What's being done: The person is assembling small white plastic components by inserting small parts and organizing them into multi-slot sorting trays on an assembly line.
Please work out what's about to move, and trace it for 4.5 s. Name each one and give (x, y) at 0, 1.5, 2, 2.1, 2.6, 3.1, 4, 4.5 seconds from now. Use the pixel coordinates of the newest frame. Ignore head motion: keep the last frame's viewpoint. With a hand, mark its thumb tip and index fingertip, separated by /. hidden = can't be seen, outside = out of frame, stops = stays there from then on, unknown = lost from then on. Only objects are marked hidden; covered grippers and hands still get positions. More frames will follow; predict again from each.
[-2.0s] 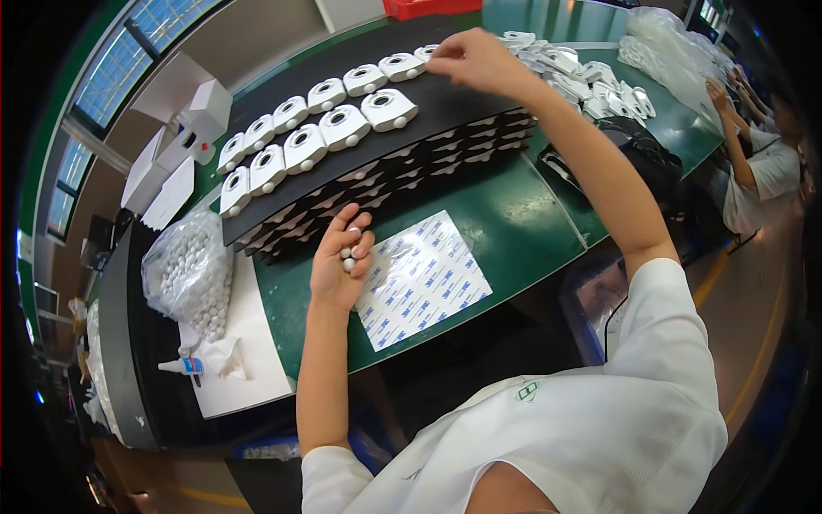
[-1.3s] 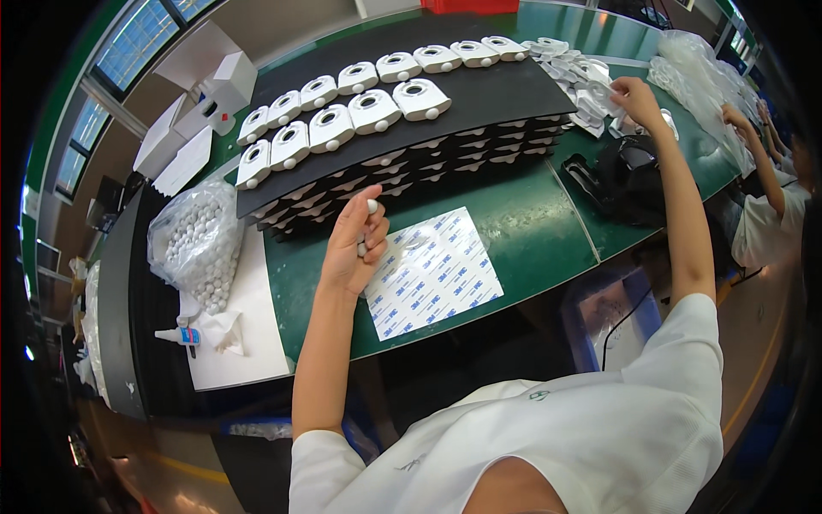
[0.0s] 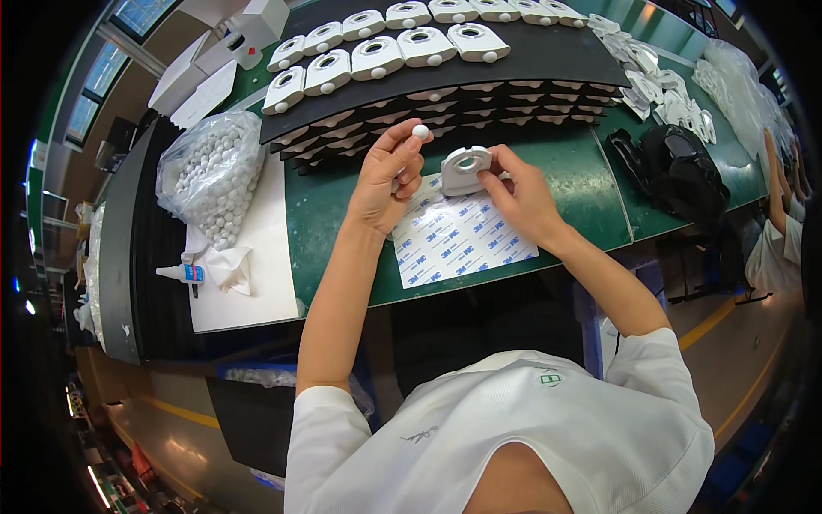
white plastic housing: (465, 171) (504, 135) (504, 140) (504, 140) (496, 158) (541, 31) (474, 42) (474, 42)
small white ball: (420, 131) (452, 152) (458, 159) (458, 160) (466, 194) (549, 57) (485, 56) (485, 56)
left hand: (415, 139)/(419, 125) (451, 162)/(451, 145) (455, 164)/(454, 156) (456, 166)/(454, 159) (470, 204)/(451, 185) (404, 135)/(415, 135) (390, 132)/(414, 139) (402, 132)/(415, 129)
right hand: (483, 176)/(479, 166) (506, 148)/(503, 133) (505, 148)/(498, 132) (506, 149)/(500, 133) (498, 168)/(494, 151) (552, 27)/(546, 18) (624, 82)/(647, 91) (655, 86)/(662, 93)

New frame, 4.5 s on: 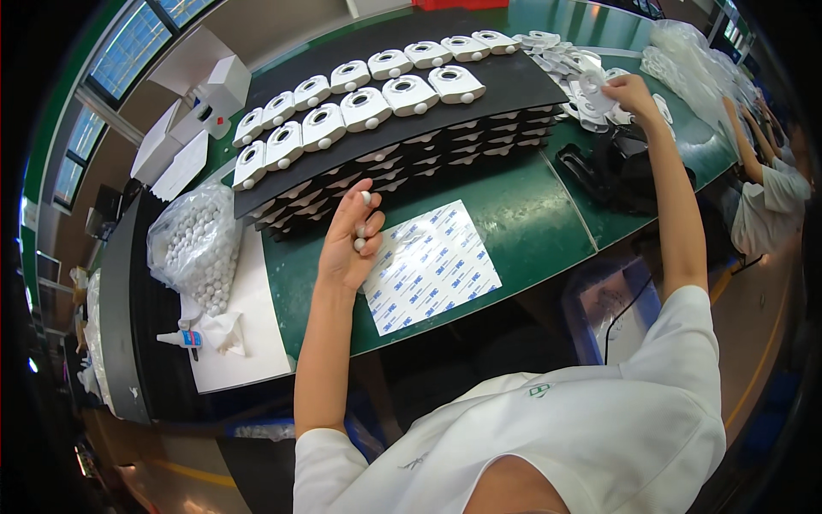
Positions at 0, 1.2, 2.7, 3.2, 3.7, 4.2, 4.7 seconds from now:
white plastic housing: (596, 90) (424, 213) (458, 207) (455, 191) (429, 179) (510, 72) (450, 86)
small white ball: (365, 197) (372, 186) (407, 206) (412, 213) (408, 216) (487, 92) (463, 98)
left hand: (357, 193)/(369, 187) (364, 193)/(372, 182) (403, 217)/(404, 200) (408, 222)/(407, 209) (415, 239)/(409, 201) (367, 211)/(374, 196) (359, 196)/(378, 200)
right hand: (600, 90)/(608, 94) (439, 218)/(436, 209) (455, 208)/(457, 198) (451, 197)/(449, 189) (443, 198)/(432, 187) (524, 92)/(511, 85) (527, 54)/(531, 53)

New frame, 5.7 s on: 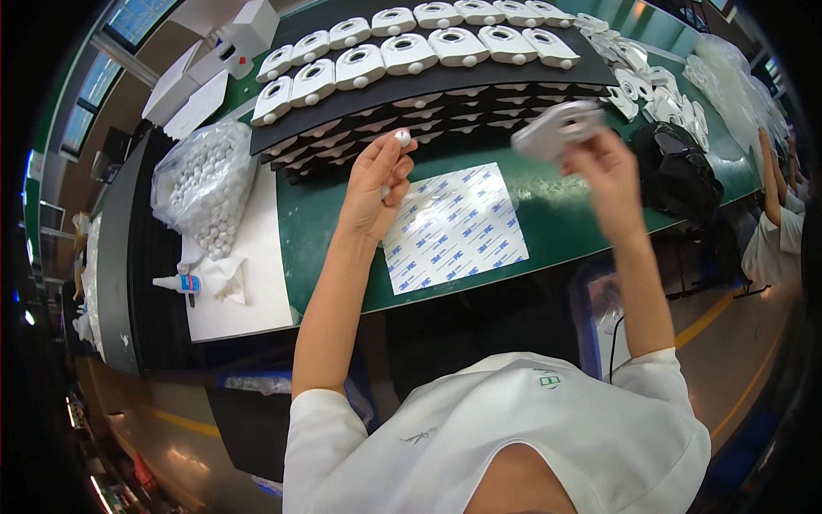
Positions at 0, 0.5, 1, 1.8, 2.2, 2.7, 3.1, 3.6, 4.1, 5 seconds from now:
white plastic housing: (557, 130) (445, 178) (447, 181) (513, 180) (486, 203) (500, 145) (498, 151) (471, 153) (613, 46) (549, 45)
small white ball: (402, 136) (404, 134) (406, 136) (436, 159) (445, 165) (448, 164) (453, 172) (450, 197) hidden hidden
left hand: (392, 142)/(404, 136) (395, 138)/(404, 129) (398, 140)/(406, 126) (434, 168)/(437, 154) (442, 173)/(445, 151) (447, 172)/(446, 159) (451, 178)/(448, 171) (461, 204)/(429, 193) (230, 152)/(274, 150) (233, 84)/(218, 64)
right hand: (572, 143)/(566, 132) (465, 182)/(461, 172) (468, 183)/(464, 174) (510, 183)/(521, 169) (509, 207)/(515, 209) (501, 157)/(491, 140) (499, 162)/(490, 144) (482, 167)/(469, 144) (632, 53)/(629, 33) (539, 60)/outside

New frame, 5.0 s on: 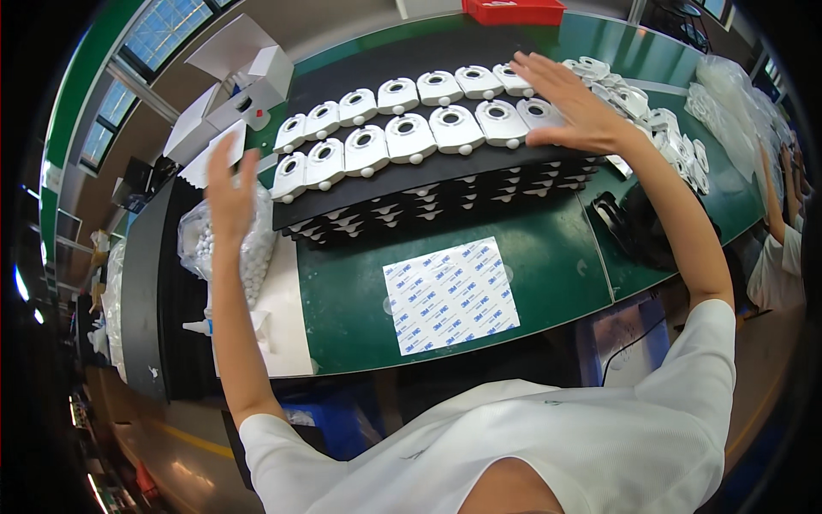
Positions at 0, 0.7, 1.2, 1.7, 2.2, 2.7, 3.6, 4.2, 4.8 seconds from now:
white plastic housing: (455, 128) (442, 105) (429, 76) hidden hidden hidden hidden hidden hidden
white plastic housing: (501, 122) (478, 83) (459, 57) hidden hidden hidden hidden hidden hidden
white plastic housing: (541, 117) (515, 87) (491, 60) hidden hidden hidden hidden hidden hidden
white plastic housing: hidden hidden hidden hidden hidden hidden hidden (646, 175) (451, 248)
white plastic housing: (325, 163) (326, 136) (329, 102) hidden hidden hidden hidden hidden hidden
white plastic housing: (366, 150) (360, 127) (358, 96) hidden hidden hidden hidden hidden hidden
white plastic housing: (410, 137) (400, 114) (393, 85) hidden hidden hidden hidden hidden hidden
white plastic housing: (455, 128) (442, 105) (429, 76) hidden hidden hidden hidden hidden hidden
row of white plastic housings: (417, 91) (409, 72) (402, 53) hidden hidden hidden hidden hidden hidden
left hand: (248, 161)/(231, 139) (358, 157)/(338, 98) (353, 117)/(339, 74) (286, 246)/(273, 216) (364, 335)/(359, 322) (360, 336)/(359, 325) (217, 246)/(212, 233) (240, 216)/(222, 216) (195, 220)/(199, 222)
right hand: (531, 134)/(519, 63) (499, 115)/(483, 62) (481, 73)/(467, 41) (558, 218)/(548, 206) (550, 276)/(545, 267) (550, 275)/(546, 267) (621, 154)/(626, 138) (656, 184)/(655, 174) (469, 254)/(465, 244)

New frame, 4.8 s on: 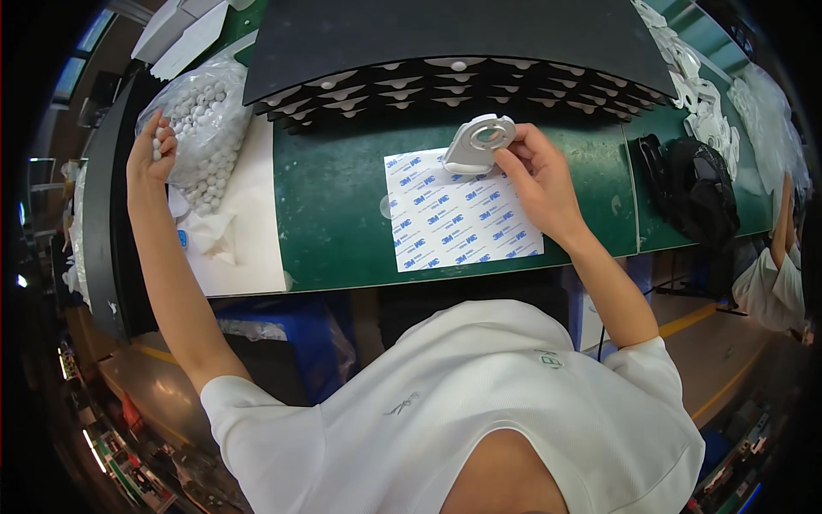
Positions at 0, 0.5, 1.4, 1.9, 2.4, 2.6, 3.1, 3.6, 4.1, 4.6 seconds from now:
white plastic housing: (478, 145) (469, 147) (544, 156) (520, 209) (541, 152) (536, 159) (494, 135) (333, 13) (283, 20) (282, 17)
handful of small white balls: (158, 141) (165, 173) (381, 237) (424, 219) (433, 187) (433, 190) (417, 174) (364, 183) stops
small white ball: hidden hidden (407, 193) (458, 162) (481, 176) (482, 184) (446, 174) (346, 44) (279, 37) (276, 34)
left hand: (158, 110)/(163, 112) (162, 135)/(178, 114) (399, 200)/(410, 167) (445, 167)/(462, 144) (474, 183)/(474, 169) (475, 186)/(475, 182) (439, 167)/(441, 178) (325, 130)/(364, 150) (336, 136)/(373, 135) (354, 141)/(378, 131)
right hand: (500, 157)/(495, 143) (496, 155)/(492, 142) (534, 160)/(537, 152) (539, 218)/(546, 218) (539, 158)/(535, 145) (530, 162)/(528, 150) (493, 145)/(486, 126) (349, 5)/outside (305, 4)/outside (683, 37)/(682, 28)

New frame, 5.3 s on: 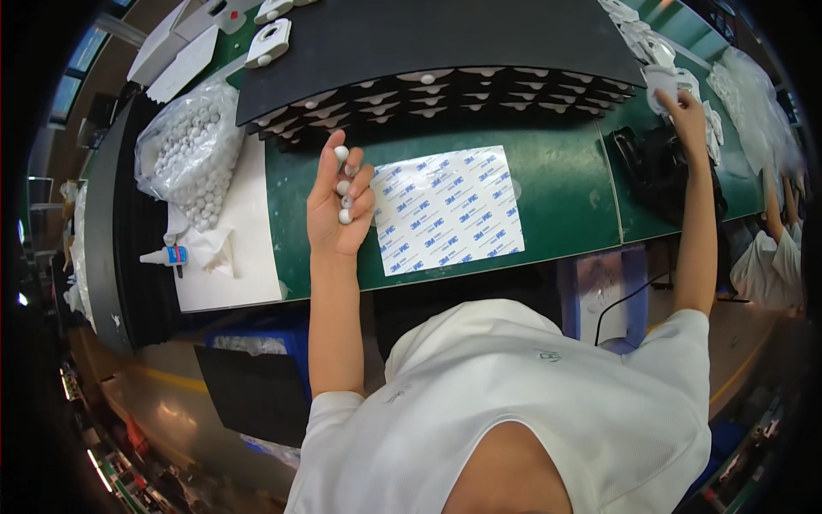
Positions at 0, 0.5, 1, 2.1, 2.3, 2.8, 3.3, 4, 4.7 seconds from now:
white plastic housing: (661, 85) (598, 166) (453, 153) (474, 140) (498, 139) (471, 192) (487, 154) (471, 135) (459, 146)
handful of small white balls: (344, 189) (351, 186) (352, 187) (357, 204) (363, 214) (371, 220) (377, 223) (379, 208) (385, 183)
small white ball: (342, 152) (345, 149) (349, 148) (365, 151) (383, 161) (399, 162) (406, 162) (394, 162) (413, 173)
left hand: (326, 152)/(342, 134) (333, 153)/(348, 146) (335, 154)/(352, 138) (353, 161)/(362, 140) (374, 168)/(381, 153) (394, 174)/(396, 153) (402, 173)/(407, 152) (390, 163)/(401, 156) (409, 176)/(404, 176)
right hand: (658, 93)/(670, 105) (602, 175)/(606, 163) (472, 164)/(469, 153) (474, 154)/(463, 139) (493, 152)/(485, 133) (489, 200)/(496, 194) (478, 159)/(480, 149) (467, 150)/(458, 130) (455, 156)/(450, 141)

